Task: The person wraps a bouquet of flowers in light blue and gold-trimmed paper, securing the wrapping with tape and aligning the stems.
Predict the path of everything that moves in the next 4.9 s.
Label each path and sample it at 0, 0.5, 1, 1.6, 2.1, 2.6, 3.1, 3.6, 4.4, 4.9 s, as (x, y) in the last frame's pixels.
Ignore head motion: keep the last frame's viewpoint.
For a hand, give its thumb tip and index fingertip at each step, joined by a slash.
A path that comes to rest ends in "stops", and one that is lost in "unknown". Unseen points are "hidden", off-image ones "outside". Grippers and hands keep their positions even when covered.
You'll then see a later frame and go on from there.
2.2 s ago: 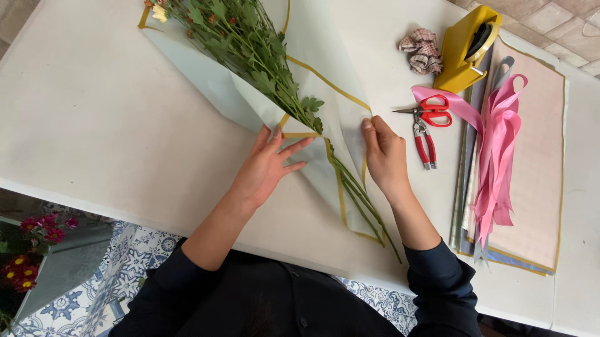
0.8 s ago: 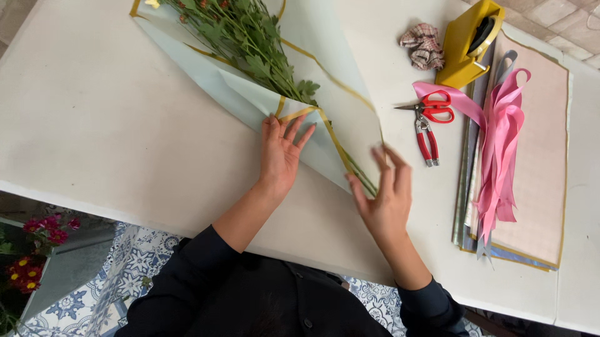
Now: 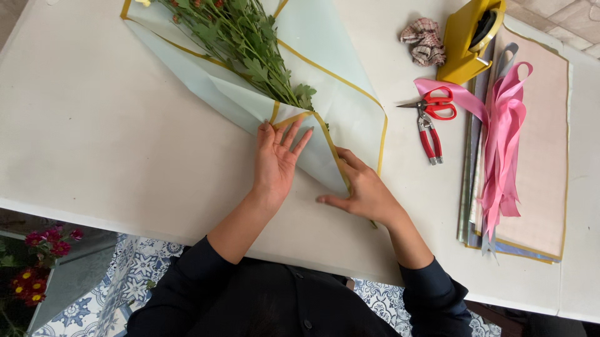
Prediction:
bunch of flowers with leafy stems: (258, 64) (256, 65) (256, 65) (256, 65) (259, 58) (259, 58) (259, 57) (265, 70) (260, 72) (255, 78)
left hand: (266, 122)/(273, 130) (263, 121)/(269, 129) (254, 139)/(258, 142) (246, 128)/(238, 81) (272, 91)/(262, 92) (275, 91)/(261, 94) (272, 90)/(261, 87) (240, 161)/(255, 79) (241, 125)/(247, 103) (223, 166)/(210, 143)
right hand: (320, 200)/(326, 163) (345, 160)/(350, 177) (347, 160)/(351, 174) (345, 160)/(353, 170) (334, 184)/(332, 167) (303, 205)/(318, 181) (307, 204)/(317, 197) (302, 213)/(312, 208) (300, 208)/(314, 205) (293, 219)/(295, 200)

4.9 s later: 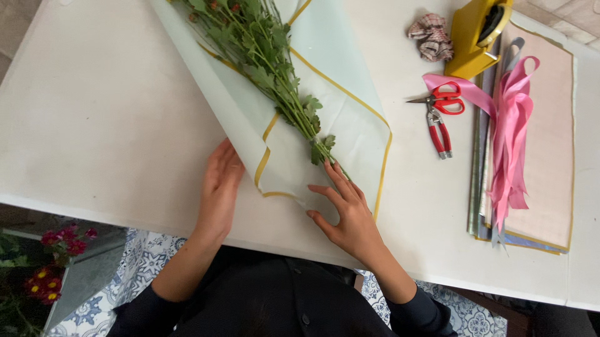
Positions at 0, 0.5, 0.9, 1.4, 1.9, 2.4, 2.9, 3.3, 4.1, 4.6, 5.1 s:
light blue gold-trimmed wrapping paper: (286, 103) (284, 107) (279, 111) (276, 117) (275, 115) (276, 112) (281, 94) (278, 99) (297, 102) stops
left hand: (238, 161)/(224, 139) (235, 154)/(244, 139) (236, 155)/(251, 140) (228, 146)/(254, 128) (216, 147)/(258, 121) (272, 156)/(267, 126) (327, 143)/(295, 115) (320, 141)/(284, 116) (266, 147)/(251, 93) (246, 87)/(276, 91) (249, 77)/(273, 80)
right hand: (308, 212)/(309, 193) (282, 230)/(284, 168) (256, 183)/(249, 152) (253, 188)/(252, 155) (275, 163)/(270, 137) (279, 135)/(282, 127) (313, 109)/(319, 110) (300, 127)/(311, 127) (312, 188)/(297, 170) (336, 162)/(325, 144) (356, 170)/(358, 169)

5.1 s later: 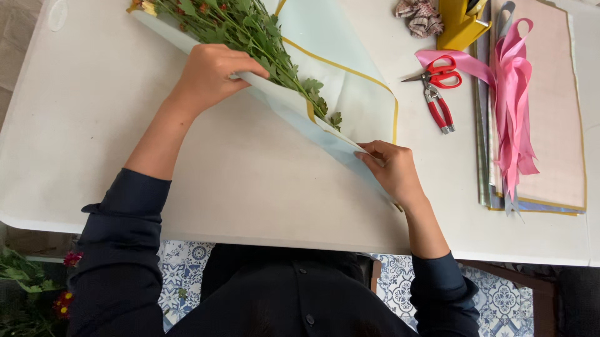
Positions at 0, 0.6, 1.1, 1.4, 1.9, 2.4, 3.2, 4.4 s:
light blue gold-trimmed wrapping paper: (295, 94) (298, 88) (298, 85) (299, 85) (291, 83) (291, 82) (281, 86) (296, 83)
bunch of flowers with leafy stems: (265, 54) (265, 54) (265, 54) (265, 54) (265, 54) (265, 54) (251, 54) (230, 10)
left hand: (240, 77)/(264, 76) (242, 46)/(242, 40) (232, 41)/outside (303, 118)/(320, 88) (303, 148)/(328, 99) (304, 144)/(324, 111) (261, 138)/(274, 103) (302, 81)/(284, 69)
right hand: (359, 155)/(360, 155) (367, 154)/(386, 159) (366, 158)/(398, 158) (368, 154)/(396, 161) (376, 144)/(380, 159) (365, 113)/(357, 96) (289, 137)/(279, 103) (312, 104)/(316, 93)

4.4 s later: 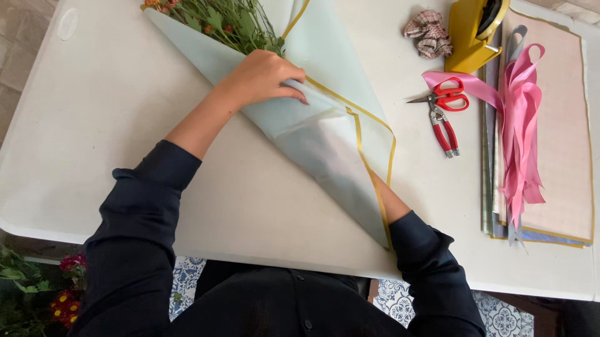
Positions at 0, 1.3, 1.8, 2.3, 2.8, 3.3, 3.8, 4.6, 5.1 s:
light blue gold-trimmed wrapping paper: (300, 103) (292, 102) (288, 102) (288, 95) (287, 94) (273, 90) (265, 81) (261, 77) (257, 79)
left hand: (306, 100)/(288, 87) (302, 79)/(297, 78) (307, 80)/(306, 77) (296, 127)/(301, 106) (298, 124)/(296, 105) (298, 124)/(292, 103) (295, 120)/(289, 99) (295, 119)/(288, 97) (295, 113)/(274, 78)
right hand: (314, 126)/(319, 113) (305, 183)/(308, 144) (305, 178)/(311, 139) (318, 158)/(321, 123) (345, 76)/(364, 74) (331, 115)/(336, 84) (315, 122)/(306, 94) (319, 143)/(310, 132) (332, 125)/(325, 114)

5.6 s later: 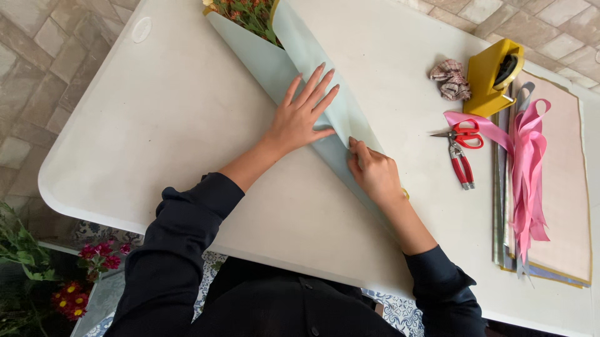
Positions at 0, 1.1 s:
left hand: (335, 130)/(338, 87) (331, 136)/(324, 128)
right hand: (357, 159)/(355, 155) (327, 121)/(317, 101)

